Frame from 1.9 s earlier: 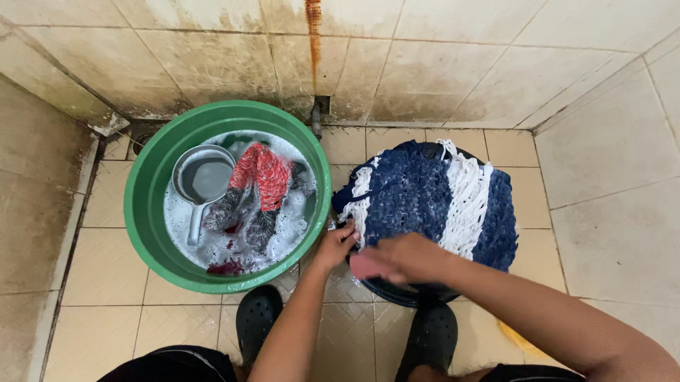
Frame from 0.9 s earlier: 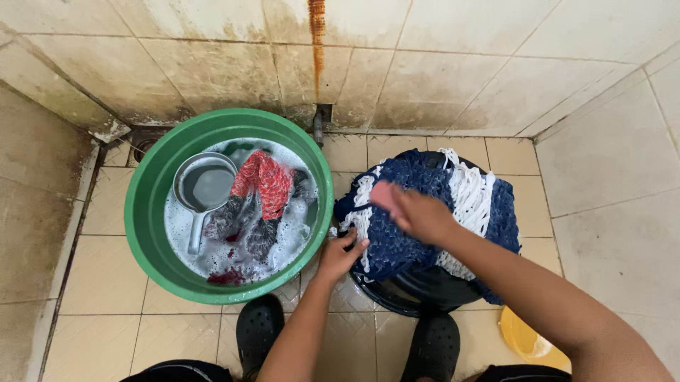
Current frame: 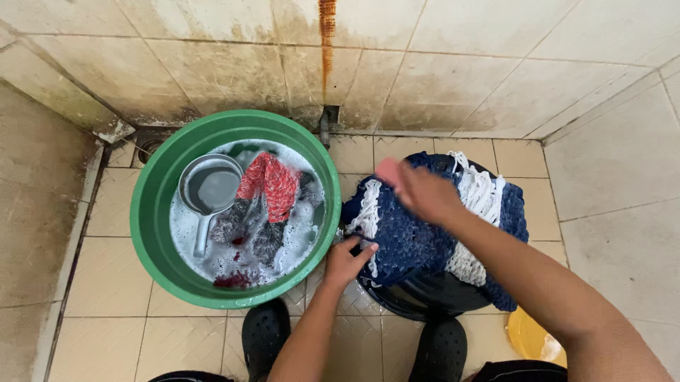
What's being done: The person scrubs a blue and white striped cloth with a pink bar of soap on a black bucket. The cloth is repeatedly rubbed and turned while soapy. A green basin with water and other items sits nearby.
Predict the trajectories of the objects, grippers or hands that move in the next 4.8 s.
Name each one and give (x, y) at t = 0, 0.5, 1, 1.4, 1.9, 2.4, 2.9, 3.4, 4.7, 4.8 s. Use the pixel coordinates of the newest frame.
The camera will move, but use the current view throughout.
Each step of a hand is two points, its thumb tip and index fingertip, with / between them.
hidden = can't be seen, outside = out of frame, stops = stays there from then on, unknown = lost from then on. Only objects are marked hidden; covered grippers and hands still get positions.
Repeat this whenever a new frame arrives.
pink soap-shaped scrub brush: (391, 173) (423, 157) (422, 169) (382, 219) (403, 211) (500, 205) (539, 222) (520, 232) (544, 189) (500, 192)
left hand: (376, 246)/(363, 237) (386, 241)/(357, 211) (386, 243)/(357, 214) (383, 242)/(358, 213) (380, 240)/(357, 211) (375, 238)/(354, 210) (371, 235)/(351, 208) (366, 234)/(347, 207) (444, 264)/(435, 232) (446, 263)/(438, 233)
right hand: (397, 192)/(401, 167) (420, 175)/(430, 147) (422, 190)/(420, 167) (396, 239)/(389, 214) (407, 236)/(406, 207) (491, 226)/(505, 195) (526, 243)/(533, 215) (516, 258)/(516, 228) (533, 213)/(544, 183) (495, 216)/(501, 192)

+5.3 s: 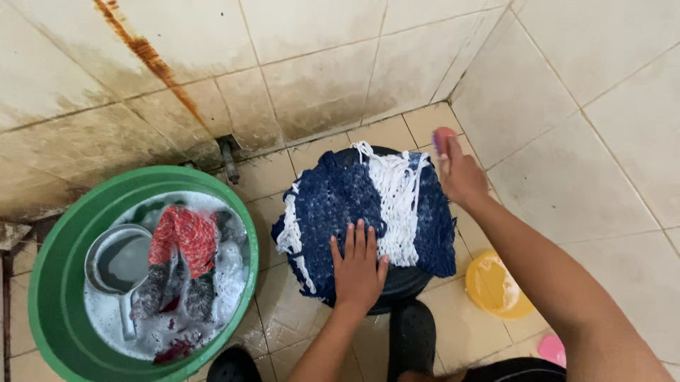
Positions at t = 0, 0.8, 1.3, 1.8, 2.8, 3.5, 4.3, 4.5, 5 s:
pink soap-shaped scrub brush: (445, 143) (436, 164) (366, 214) (372, 185) (415, 167) (389, 180) (368, 190) (363, 190) (367, 173)
left hand: (385, 255)/(368, 228) (384, 253)/(368, 225) (384, 256)/(368, 229) (384, 255)/(368, 227) (359, 251)/(328, 227) (360, 255)/(331, 230) (337, 255)/(301, 233) stops
right hand: (444, 157)/(453, 137) (436, 168)/(436, 150) (384, 231)/(370, 209) (385, 209)/(371, 185) (413, 187)/(415, 159) (391, 205)/(385, 172) (375, 211)/(361, 193) (366, 212)/(359, 188) (369, 192)/(368, 168)

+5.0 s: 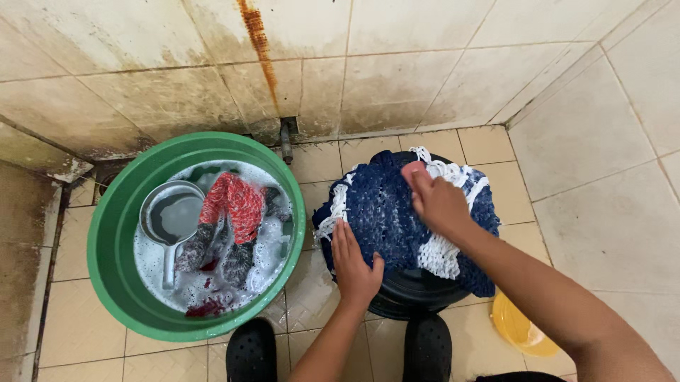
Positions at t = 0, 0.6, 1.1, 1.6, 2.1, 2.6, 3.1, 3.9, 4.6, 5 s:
pink soap-shaped scrub brush: (415, 176) (407, 170) (410, 162) (372, 182) (345, 202) (335, 219) (366, 180) (386, 193) (422, 191) (382, 237)
right hand: (414, 195)/(417, 171) (406, 191)/(411, 172) (410, 179)/(412, 162) (381, 202)/(374, 188) (354, 220)/(342, 207) (350, 235)/(327, 219) (372, 203)/(364, 178) (387, 218)/(372, 191) (419, 213)/(408, 187) (390, 256)/(373, 235)

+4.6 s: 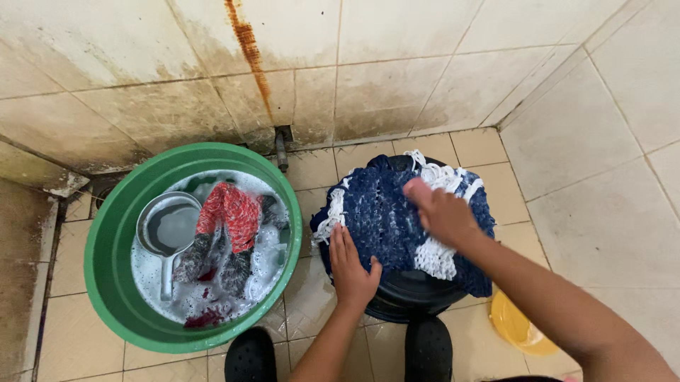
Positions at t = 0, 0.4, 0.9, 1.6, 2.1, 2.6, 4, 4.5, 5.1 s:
pink soap-shaped scrub brush: (419, 193) (381, 240) (387, 239) (412, 252) (420, 231) (439, 197) (358, 246) (384, 198) (374, 198)
left hand: (371, 257)/(343, 227) (371, 257)/(341, 227) (369, 256)/(341, 227) (367, 256)/(340, 227) (367, 257)/(339, 228) (368, 258)/(341, 229) (378, 264)/(352, 234) (379, 269)/(339, 230) (381, 272)/(340, 232)
right hand: (416, 215)/(404, 190) (390, 260)/(371, 238) (395, 264)/(381, 236) (422, 272)/(405, 244) (426, 255)/(413, 231) (441, 218)/(438, 200) (376, 264)/(359, 238) (388, 222)/(384, 201) (382, 218)/(380, 200)

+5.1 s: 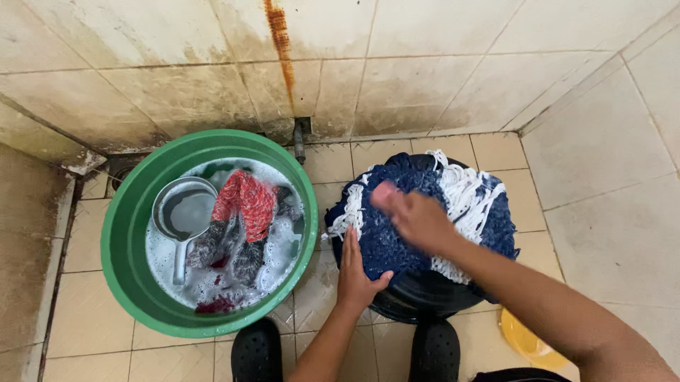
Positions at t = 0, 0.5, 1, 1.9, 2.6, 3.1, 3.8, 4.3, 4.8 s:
pink soap-shaped scrub brush: (388, 198) (413, 168) (398, 173) (349, 210) (358, 211) (352, 238) (376, 222) (363, 264) (356, 264)
left hand: (390, 273)/(351, 231) (392, 276)/(350, 233) (392, 280)/(347, 235) (393, 277)/(351, 232) (391, 279)/(347, 234) (390, 278)/(356, 233) (388, 284)/(345, 238) (386, 288)/(342, 238) (380, 289)/(342, 240)
right hand: (394, 220)/(394, 201) (411, 188)/(411, 170) (401, 191)/(398, 178) (365, 222)/(360, 211) (372, 227)/(355, 209) (373, 254)/(349, 233) (387, 240)/(386, 228) (384, 277)/(372, 262) (377, 281)/(352, 264)

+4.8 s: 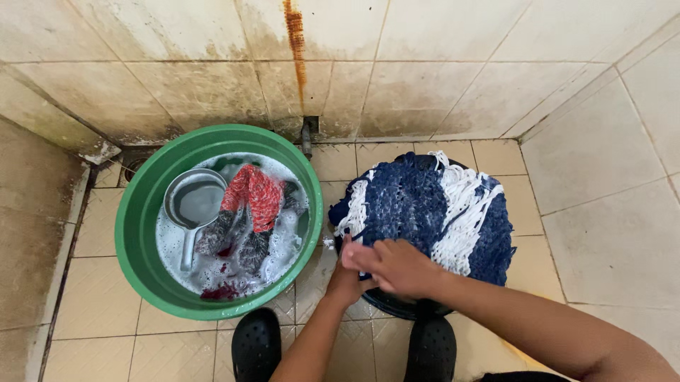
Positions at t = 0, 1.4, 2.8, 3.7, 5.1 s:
blue and white striped knitted cloth: (422, 215) (424, 221) (461, 215) (453, 211) (441, 229)
pink soap-shaped scrub brush: (359, 257) (393, 250) (571, 211) (513, 224) (508, 155)
left hand: (381, 284)/(346, 235) (374, 289)/(347, 237) (420, 263)/(434, 244) (405, 220)/(391, 180) (401, 225)/(393, 217)
right hand: (379, 274)/(356, 257) (414, 274)/(399, 230) (559, 232)/(584, 222) (500, 243)/(522, 235) (510, 177)/(526, 161)

